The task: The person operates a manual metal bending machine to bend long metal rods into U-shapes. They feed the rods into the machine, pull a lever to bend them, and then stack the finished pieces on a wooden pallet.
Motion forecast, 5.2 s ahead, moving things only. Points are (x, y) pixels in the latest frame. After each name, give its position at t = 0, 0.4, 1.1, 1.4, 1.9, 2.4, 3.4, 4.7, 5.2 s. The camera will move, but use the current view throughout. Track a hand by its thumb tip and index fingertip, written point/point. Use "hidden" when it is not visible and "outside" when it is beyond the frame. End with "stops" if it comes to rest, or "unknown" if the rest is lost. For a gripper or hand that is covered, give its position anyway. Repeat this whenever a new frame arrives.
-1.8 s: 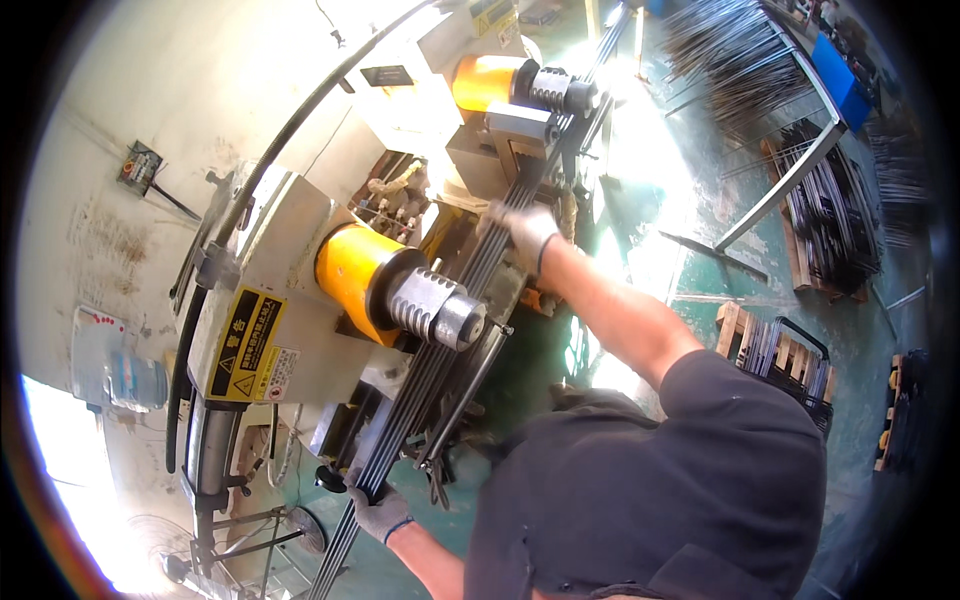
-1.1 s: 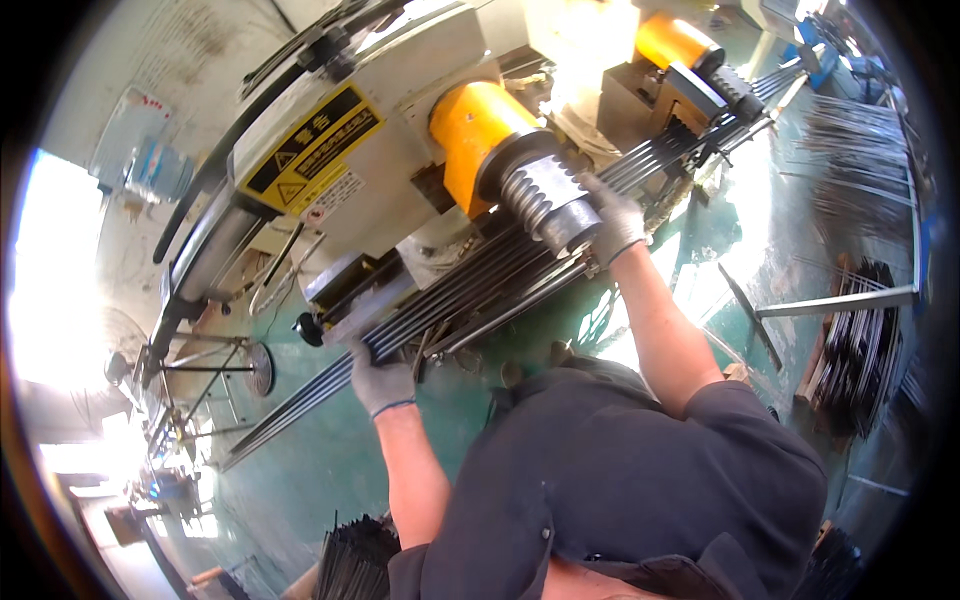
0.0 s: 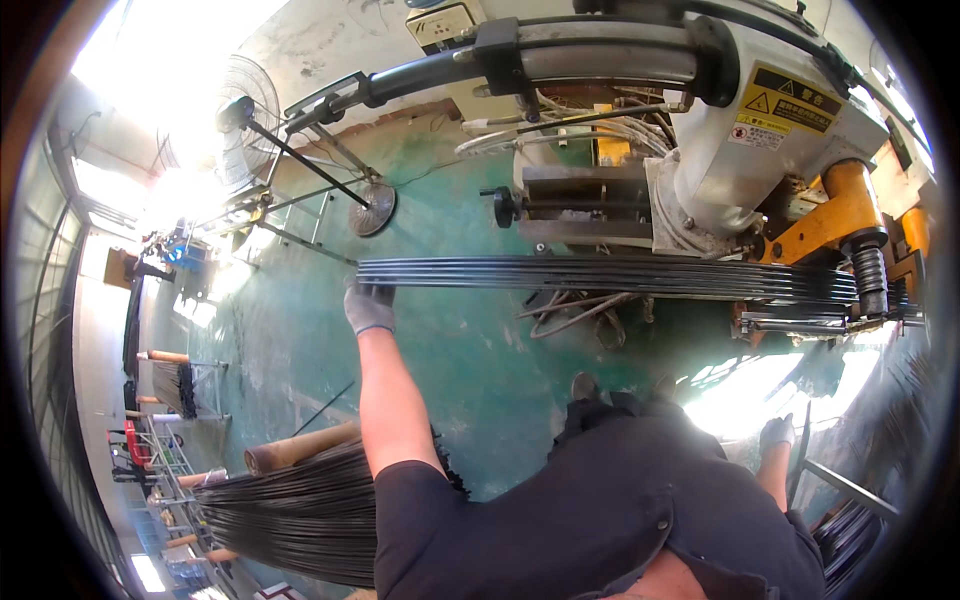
bundle of dark metal rods: (705, 279) (658, 284) (704, 326) (762, 340) (800, 282) (800, 262) (862, 281) (859, 271) (899, 298)
left hand: (350, 277)/(364, 267) (360, 270)/(369, 260) (526, 324)/(537, 322) (627, 320)/(628, 320) (675, 306)/(671, 295) (604, 255)/(610, 246) unknown
right hand: (797, 415)/(789, 415) (792, 421)/(783, 429) (780, 384)/(775, 391) (800, 361)/(795, 370) (776, 421)/(768, 432) (794, 379)/(788, 390) unknown

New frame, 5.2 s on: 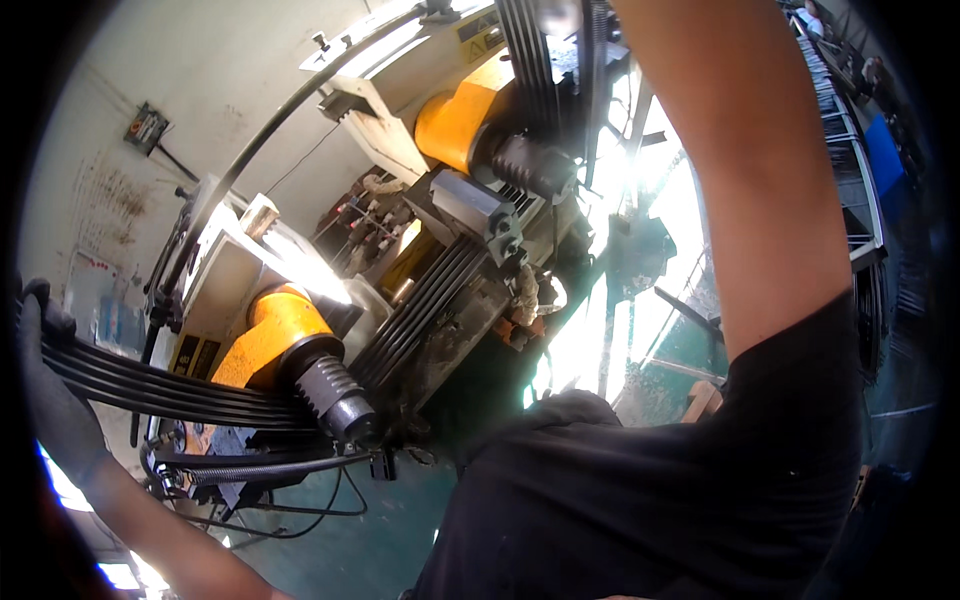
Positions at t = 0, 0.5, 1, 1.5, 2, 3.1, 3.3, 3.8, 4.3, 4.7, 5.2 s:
bundle of dark metal rods: (423, 307) (422, 310) (428, 319) (421, 325) (419, 327) outside outside outside outside (761, 586) (739, 581)
left hand: (34, 304)/(37, 279) (38, 330)/(35, 310) (63, 358)/(70, 343) (79, 375)/(75, 348) (70, 349)/(80, 347) outside outside (770, 576)/(770, 579) (769, 480)/(775, 486) (745, 455)/(745, 457) (695, 449)/(695, 453)
right hand: outside outside outside outside outside (493, 440)/(507, 452) (498, 473)/(511, 468) (573, 548)/(568, 540) (635, 563)/(626, 562) (643, 556)/(636, 556) (636, 533)/(628, 536)

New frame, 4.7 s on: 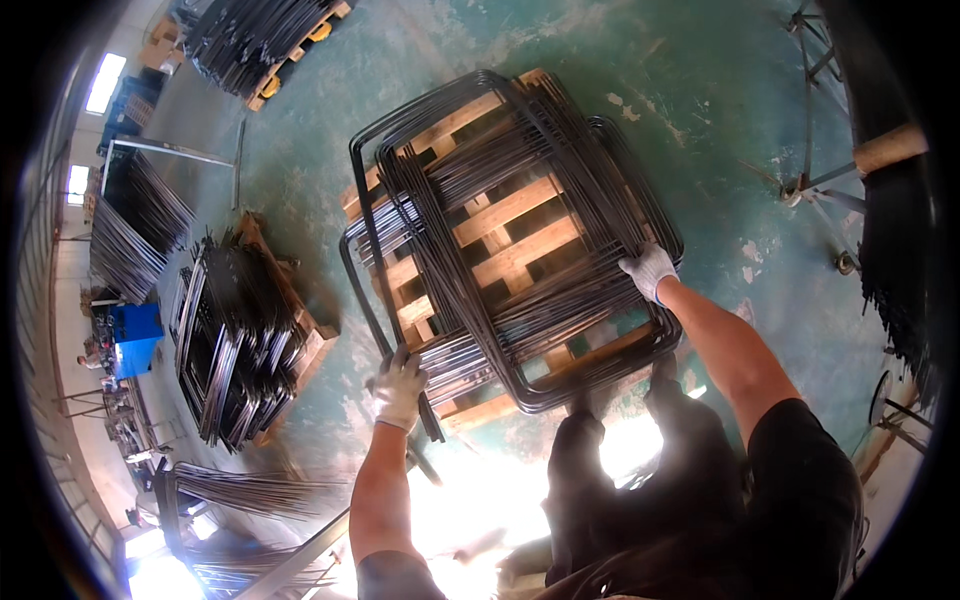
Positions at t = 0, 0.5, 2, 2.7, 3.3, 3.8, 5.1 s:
bundle of dark metal rods: (425, 105) (468, 111) (489, 101) hidden hidden hidden hidden
left hand: (422, 382)/(423, 376) (490, 384)/(490, 371) (573, 444)/(571, 441) (789, 315)/(781, 309) (890, 272)/(886, 268) (919, 258)/(916, 272) unknown
right hand: (624, 263)/(631, 259) (603, 265)/(611, 260) (690, 345)/(707, 320) (907, 293)/(913, 314) (914, 313)/(908, 322) (857, 484)/(848, 492) outside

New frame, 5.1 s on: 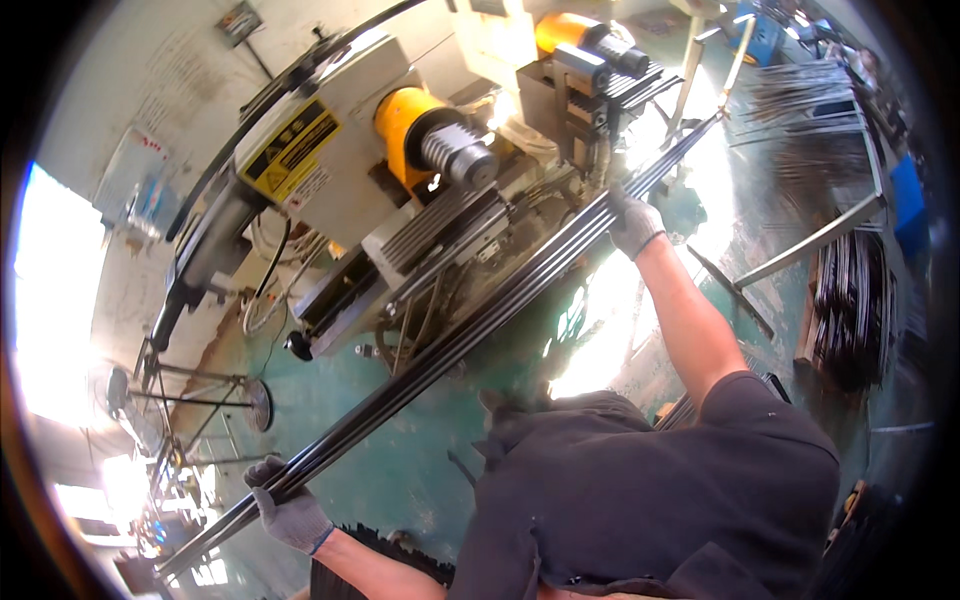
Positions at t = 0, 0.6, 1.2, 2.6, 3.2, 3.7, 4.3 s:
bundle of dark metal rods: (487, 318) (457, 199) (509, 161) (409, 240) (439, 292) (487, 265) (569, 274)
left hand: (257, 489)/(255, 472) (303, 332)/(318, 315) (294, 351)/(303, 339) (295, 366)/(304, 353) (230, 455)/(236, 442) (235, 467)/(243, 454) (411, 378)/(426, 371)
right hand: (614, 185)/(608, 189) (562, 123)/(558, 129) (564, 116)/(560, 123) (604, 110)/(593, 116) (683, 297)/(672, 309) (624, 256)/(619, 271) (606, 248)/(611, 258)

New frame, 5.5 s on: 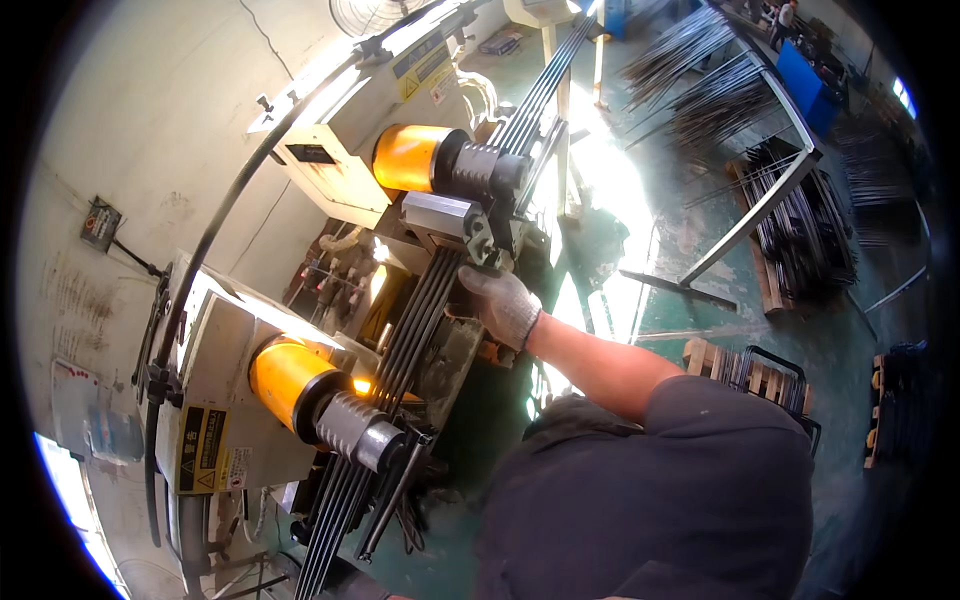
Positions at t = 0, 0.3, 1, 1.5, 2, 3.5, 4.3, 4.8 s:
bundle of dark metal rods: (420, 322) (418, 330) (416, 325) (446, 297) (415, 332) (421, 325) (422, 344) (433, 354)
left hand: (305, 542)/(310, 526) (298, 577)/(300, 559) (127, 570)/(118, 545) (79, 376)/(60, 348) (85, 396)/(66, 362) (121, 436)/(110, 414) (134, 454)/(119, 433) (137, 516)/(131, 494)
right hand: (468, 268)/(457, 268) (434, 261)/(426, 267) (424, 264)/(414, 269) (425, 261)/(416, 267) (454, 93)/(441, 83) outside unknown

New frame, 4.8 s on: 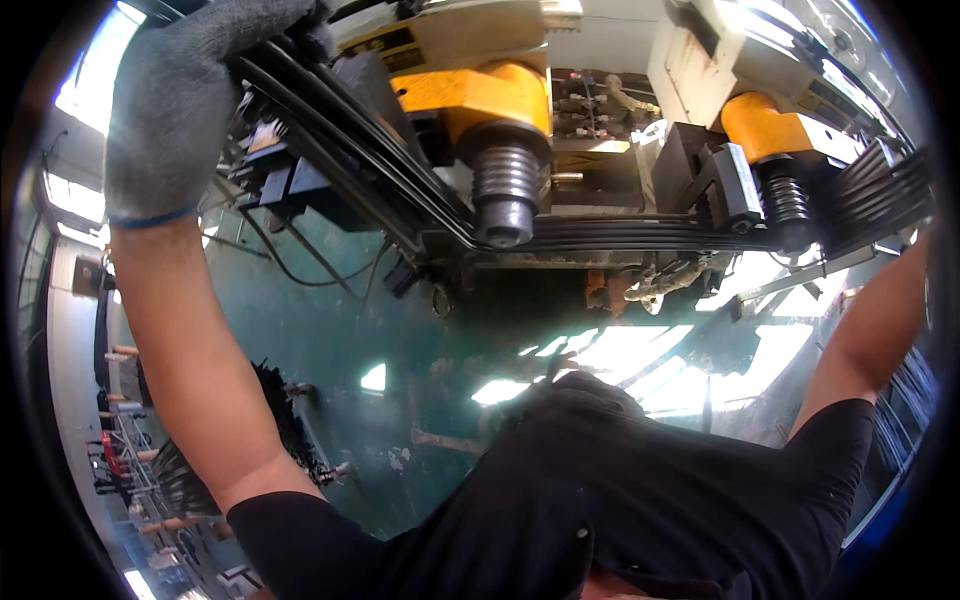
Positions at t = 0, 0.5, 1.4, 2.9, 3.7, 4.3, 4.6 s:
bundle of dark metal rods: (622, 234) (527, 429) (395, 539) outside outside hidden hidden
left hand: outside (273, 338)/(274, 321) (370, 596)/(364, 597) (615, 523)/(615, 529) (545, 510)/(546, 509) (376, 508)/(378, 506) (319, 515)/(318, 514)

